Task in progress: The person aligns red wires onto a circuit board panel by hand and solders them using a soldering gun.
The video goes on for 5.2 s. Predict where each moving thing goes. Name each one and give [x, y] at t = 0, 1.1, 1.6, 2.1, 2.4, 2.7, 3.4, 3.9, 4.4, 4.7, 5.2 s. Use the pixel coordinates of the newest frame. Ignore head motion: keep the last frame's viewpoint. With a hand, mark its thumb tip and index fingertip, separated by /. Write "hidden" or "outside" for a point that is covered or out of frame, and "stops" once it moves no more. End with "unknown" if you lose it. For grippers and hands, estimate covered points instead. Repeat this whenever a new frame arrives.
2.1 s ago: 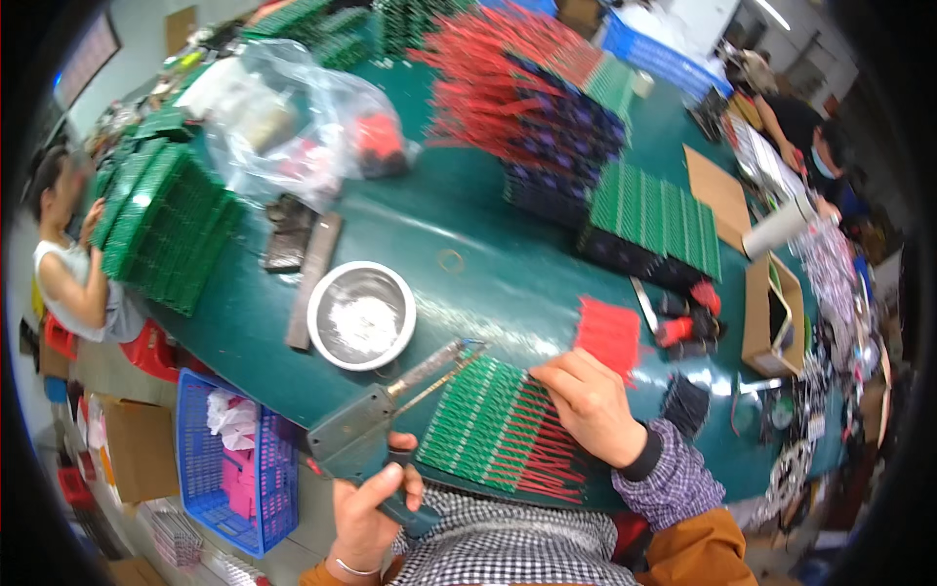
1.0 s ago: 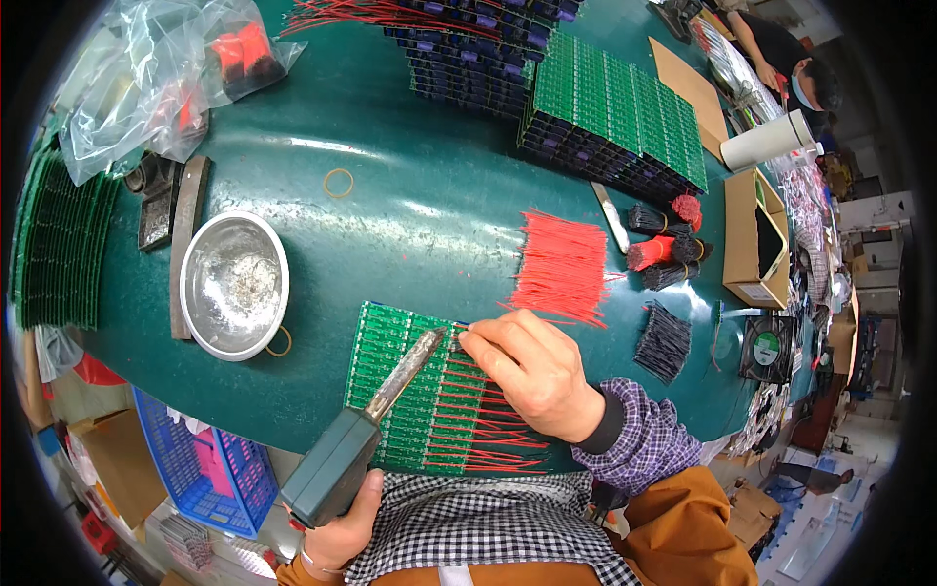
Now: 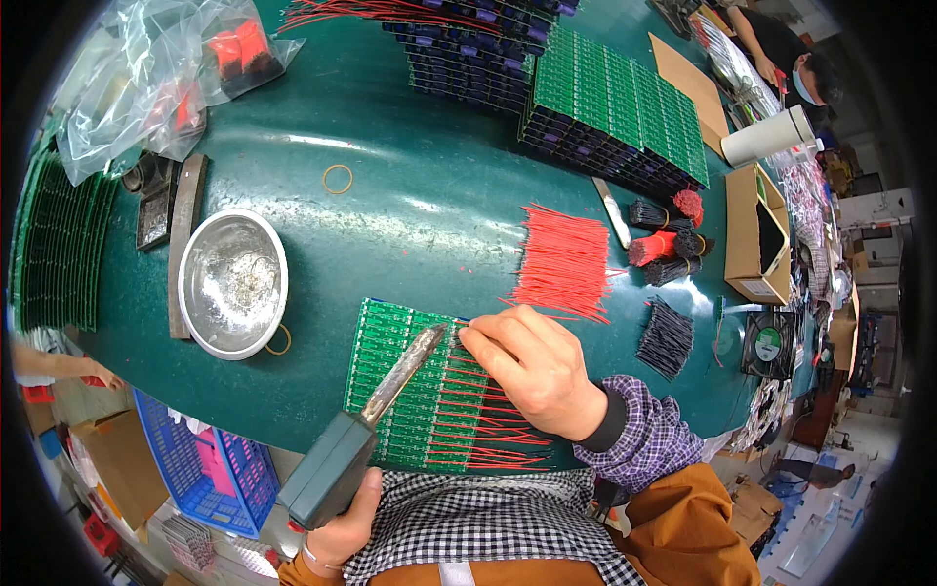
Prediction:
soldering gun: [343, 450] [347, 456] [355, 454] [350, 456] [345, 459] [345, 463] [353, 463] [346, 469] [342, 471] [347, 472] [354, 470]
left hand: [372, 478]/[355, 458] [367, 481]/[352, 456] [378, 483]/[364, 466] [370, 480]/[357, 457] [366, 483]/[353, 457] [374, 489]/[358, 472] [378, 492]/[361, 475] stops

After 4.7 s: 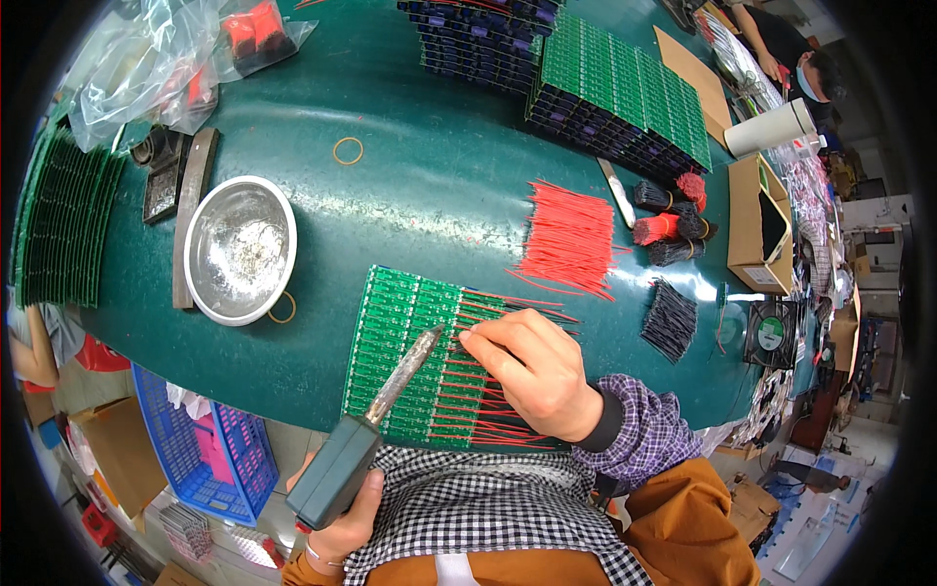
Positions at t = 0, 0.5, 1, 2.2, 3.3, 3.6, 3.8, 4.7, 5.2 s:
right hand: [487, 366]/[471, 336] [485, 363]/[469, 333] [485, 363]/[468, 333] [482, 374]/[467, 344] [483, 380]/[462, 356] unknown

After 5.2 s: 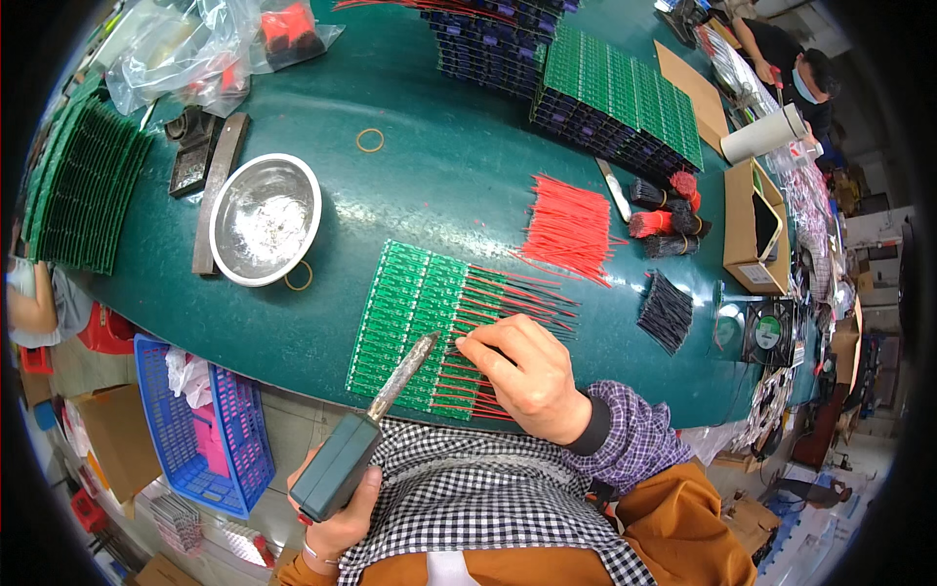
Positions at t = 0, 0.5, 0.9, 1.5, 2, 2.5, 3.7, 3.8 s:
right hand: [482, 363]/[466, 341] [484, 364]/[468, 341] [484, 364]/[468, 341] [482, 362]/[468, 343] [480, 371]/[462, 348] [479, 371]/[463, 350] [476, 388]/[461, 365] [477, 386]/[461, 365]

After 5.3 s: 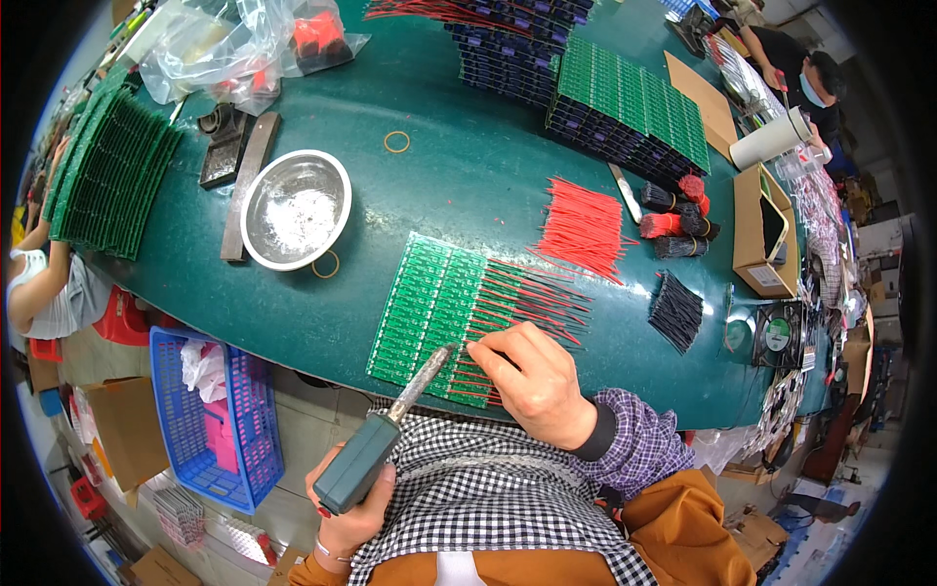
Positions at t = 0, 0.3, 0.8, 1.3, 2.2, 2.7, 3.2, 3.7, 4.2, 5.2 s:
soldering gun: [369, 444] [300, 444] [273, 425] [360, 441] [354, 448] [345, 452] [359, 452] [366, 451] [353, 458] [362, 458]
left hand: [388, 476]/[376, 463] [332, 467]/[317, 452] [315, 451]/[282, 413] [379, 475]/[368, 459] [378, 479]/[367, 467] [377, 481]/[364, 473] [382, 482]/[368, 466] stops
right hand: [494, 370]/[475, 346] [493, 366]/[476, 346] [491, 368]/[476, 347] [491, 371]/[474, 347] [490, 369]/[475, 347] [489, 371]/[477, 351] [490, 382]/[475, 358] [490, 381]/[472, 357] [490, 380]/[473, 356] [487, 386]/[471, 366]

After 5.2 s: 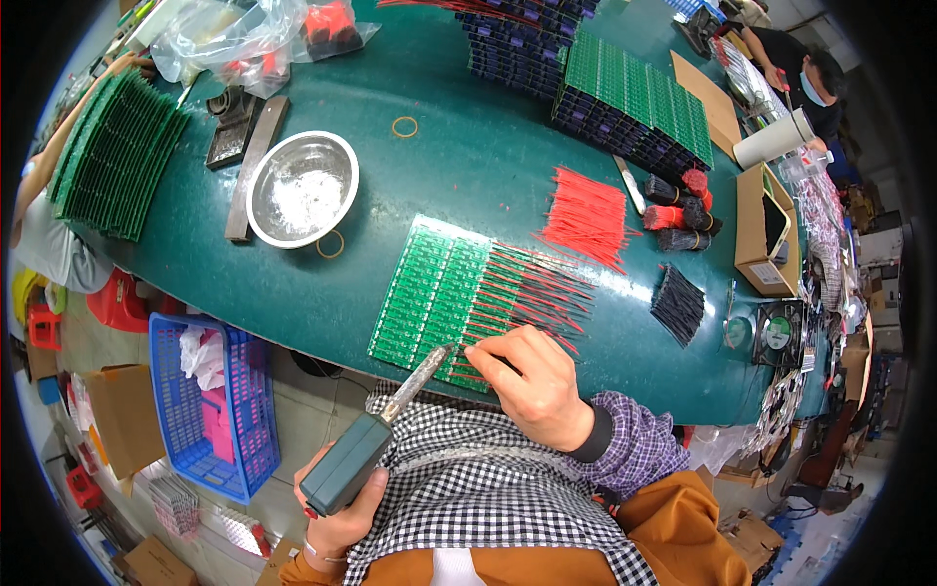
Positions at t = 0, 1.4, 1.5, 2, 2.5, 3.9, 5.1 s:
right hand: [490, 372]/[474, 350] [487, 371]/[474, 352] [488, 372]/[474, 352] [487, 372]/[474, 352] [488, 380]/[478, 353] [483, 381]/[470, 362] [482, 387]/[467, 372]

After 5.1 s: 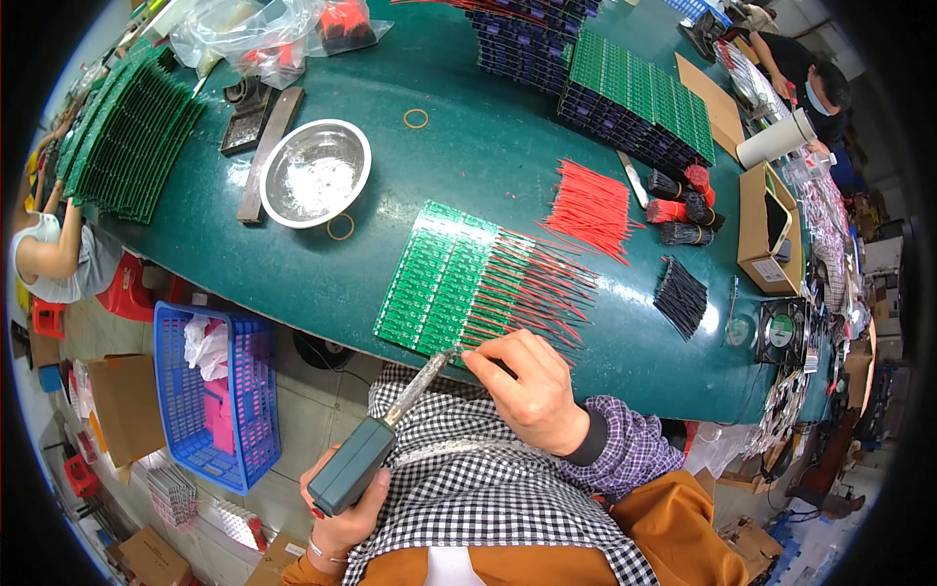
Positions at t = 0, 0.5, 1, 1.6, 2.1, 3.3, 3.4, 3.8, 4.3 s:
soldering gun: [365, 447] [353, 454] [365, 447] [354, 450] [140, 470] [361, 456] [362, 457] [343, 463] [333, 427]
left hand: [382, 478]/[369, 462] [375, 482]/[365, 467] [383, 477]/[371, 460] [377, 478]/[364, 462] [195, 419]/[172, 392] [381, 486]/[371, 471] [381, 486]/[372, 472] [368, 488]/[360, 471] [355, 454]/[342, 431]

